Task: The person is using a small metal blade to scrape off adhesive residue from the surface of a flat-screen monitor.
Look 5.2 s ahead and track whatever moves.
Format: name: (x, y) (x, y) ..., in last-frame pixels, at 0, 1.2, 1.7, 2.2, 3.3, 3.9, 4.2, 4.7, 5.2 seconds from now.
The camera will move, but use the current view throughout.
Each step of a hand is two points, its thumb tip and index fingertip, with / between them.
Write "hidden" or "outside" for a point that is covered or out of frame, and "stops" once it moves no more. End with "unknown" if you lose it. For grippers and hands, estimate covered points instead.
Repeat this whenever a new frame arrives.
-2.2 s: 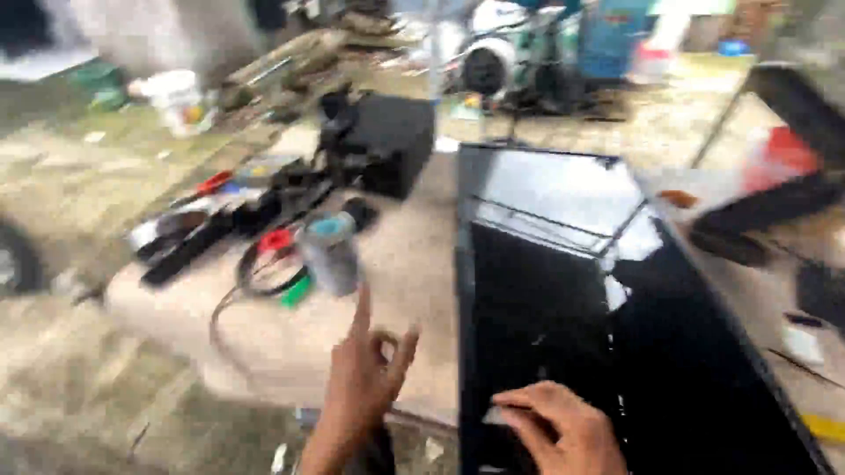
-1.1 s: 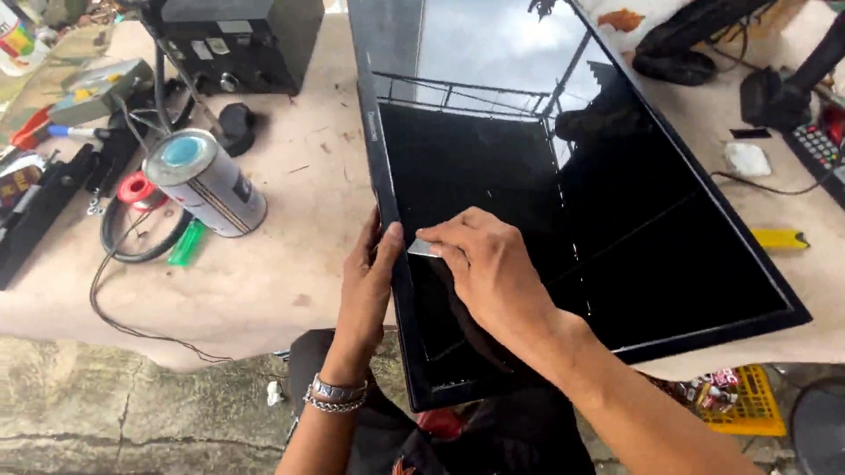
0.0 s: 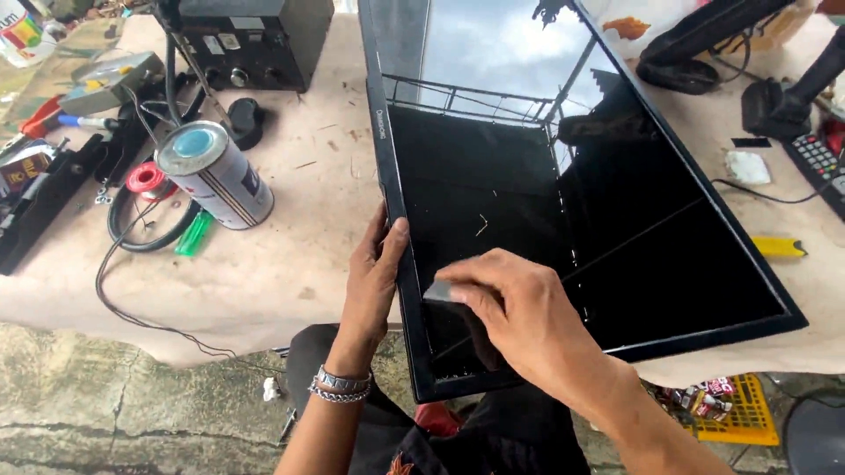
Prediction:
small metal snap-off blade: (440, 292) (432, 259) (476, 281) (741, 201) (481, 157) (449, 257) (446, 202) (439, 251) (431, 282)
left hand: (403, 222)/(391, 197) (400, 210)/(384, 188) (403, 234)/(381, 193) (556, 324)/(524, 230) (391, 254)/(384, 204) (392, 254)/(385, 203) (391, 254)/(386, 202) (377, 249)/(379, 206) (383, 226)/(412, 210)
right hand: (458, 291)/(440, 274) (437, 252)/(429, 264) (496, 297)/(476, 268) (725, 244)/(725, 207) (495, 159)/(486, 151) (477, 248)/(460, 234) (459, 208)/(444, 194) (449, 272)/(450, 248) (437, 300)/(438, 275)

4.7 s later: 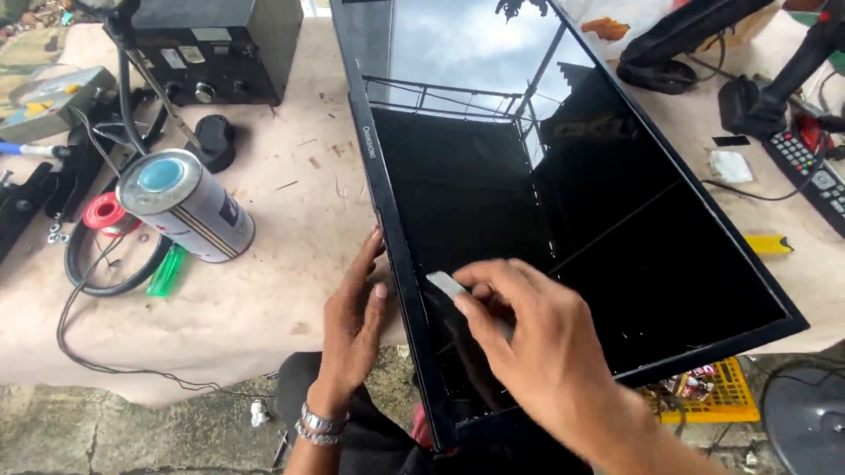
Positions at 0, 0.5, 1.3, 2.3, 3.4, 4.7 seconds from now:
small metal snap-off blade: (449, 286) (444, 321) (436, 320) (425, 301) (439, 277) (455, 342)
left hand: (382, 287)/(380, 238) (388, 264)/(417, 242) (384, 268)/(414, 243) (384, 268)/(414, 242) (388, 273)/(415, 244) (389, 273)/(417, 246)
right hand: (461, 308)/(460, 282) (451, 340)/(451, 312) (442, 344)/(440, 311) (431, 327)/(426, 304) (456, 275)/(436, 265) (454, 358)/(457, 333)

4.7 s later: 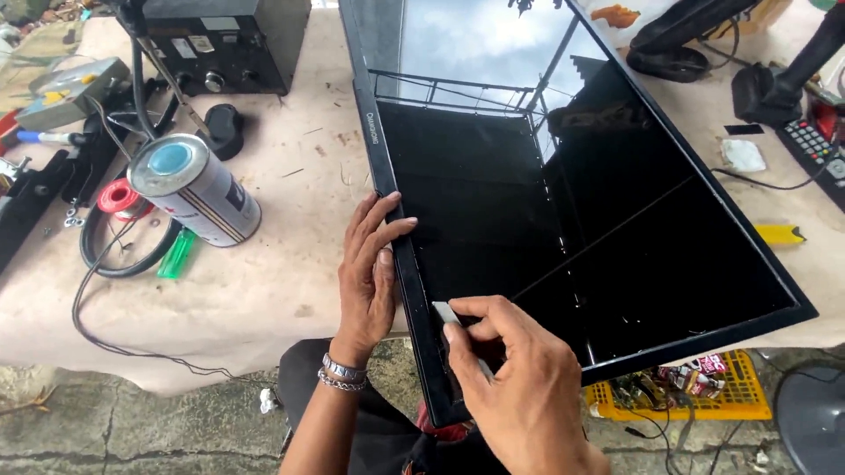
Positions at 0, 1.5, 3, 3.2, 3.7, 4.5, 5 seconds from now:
small metal snap-off blade: (452, 321) (436, 298) (435, 254) (437, 263) (444, 293) (426, 264) (429, 270)
left hand: (386, 252)/(415, 226) (381, 251)/(414, 225) (385, 251)/(419, 220) (387, 253)/(420, 222) (389, 253)/(421, 223) (412, 330)/(399, 276) (430, 324)/(405, 281)
right hand: (450, 336)/(453, 311) (439, 317)/(439, 298) (444, 243)/(433, 246) (446, 255)/(434, 261) (451, 280)/(439, 293) (431, 250)/(426, 266) (429, 251)/(429, 265)

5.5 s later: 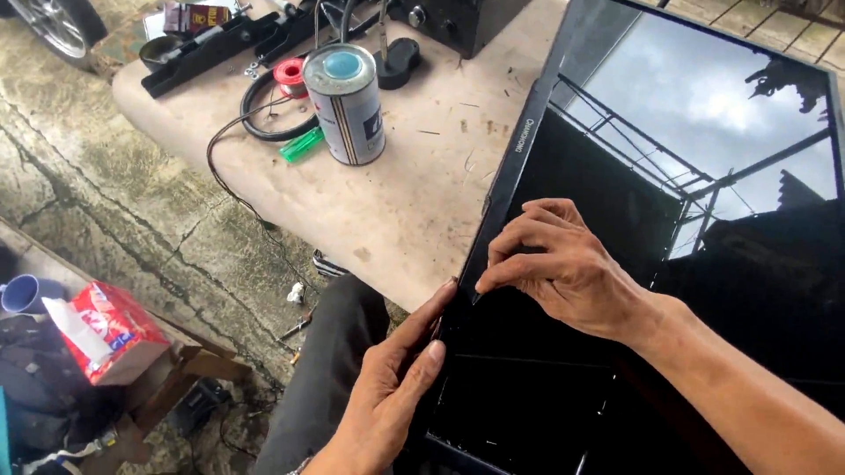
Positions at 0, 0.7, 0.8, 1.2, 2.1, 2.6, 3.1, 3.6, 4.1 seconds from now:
small metal snap-off blade: (477, 296) (462, 302) (464, 300) (469, 309) (469, 323) (539, 329) (476, 364) (459, 382) (447, 419)
left hand: (441, 345)/(452, 286) (437, 344)/(449, 286) (436, 343)/(450, 286) (436, 342)/(450, 284) (435, 341)/(449, 284) (436, 418)/(447, 423) (409, 371)/(451, 337) stops
right hand: (490, 277)/(477, 289) (477, 285)/(464, 297) (478, 278)/(467, 289) (480, 290)/(470, 301) (482, 302)/(466, 321) (565, 343)/(548, 319) (491, 384)/(485, 352) (475, 407)/(463, 357) (466, 436)/(450, 388)

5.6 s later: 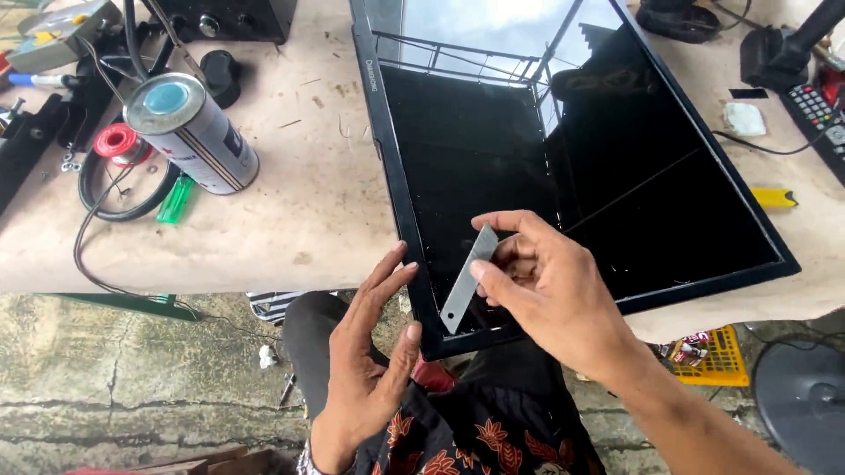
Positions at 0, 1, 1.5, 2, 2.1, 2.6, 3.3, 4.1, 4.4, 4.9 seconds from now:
small metal snap-off blade: (469, 278) (455, 270) (451, 265) (471, 235) (455, 272) (452, 317) (448, 302) (449, 320) (450, 313) (458, 318)
left hand: (418, 322)/(416, 265) (458, 305)/(395, 250) (458, 302)/(390, 245) (394, 289)/(388, 240) (400, 275)/(393, 225) (395, 272)/(394, 224) (392, 273)/(391, 224) (396, 272)/(394, 223) stops
right hand: (475, 270)/(471, 228) (455, 261)/(450, 218) (454, 244)/(445, 211) (500, 251)/(468, 204) (479, 281)/(455, 251) (470, 323)/(458, 304) (464, 314)/(456, 295) (472, 345)/(457, 328) (470, 335)/(457, 315) (482, 340)/(461, 328)

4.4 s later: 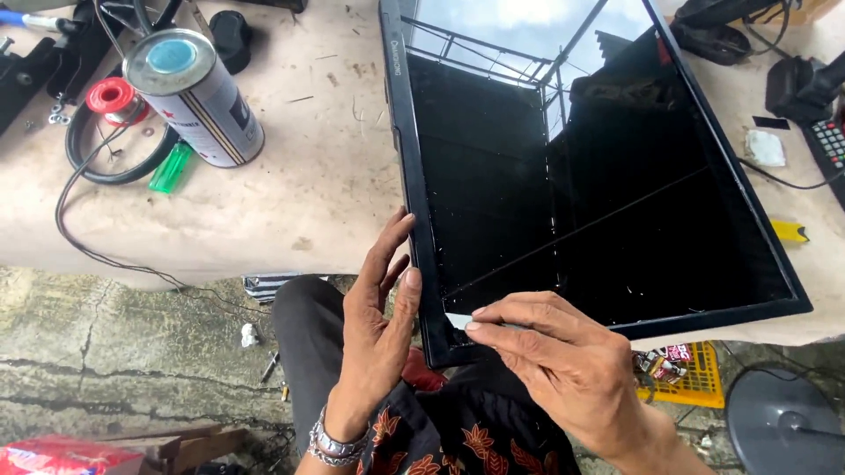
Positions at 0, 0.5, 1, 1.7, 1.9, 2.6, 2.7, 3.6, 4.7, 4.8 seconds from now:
small metal snap-off blade: (462, 321) (470, 327) (460, 318) (492, 309) (513, 334) (484, 381) (484, 381) (475, 378) stops
left hand: (414, 274)/(413, 221) (416, 274)/(416, 221) (415, 273)/(414, 220) (419, 295)/(428, 252) (397, 316)/(410, 282) (449, 380)/(430, 317) (444, 371)/(430, 317) stops
right hand: (480, 346)/(472, 325) (493, 353)/(475, 339) (487, 340)/(471, 317) (509, 332)/(496, 310) (518, 387)/(477, 302) (487, 387)/(470, 356) (486, 395)/(468, 357) (459, 377)/(460, 349) stops

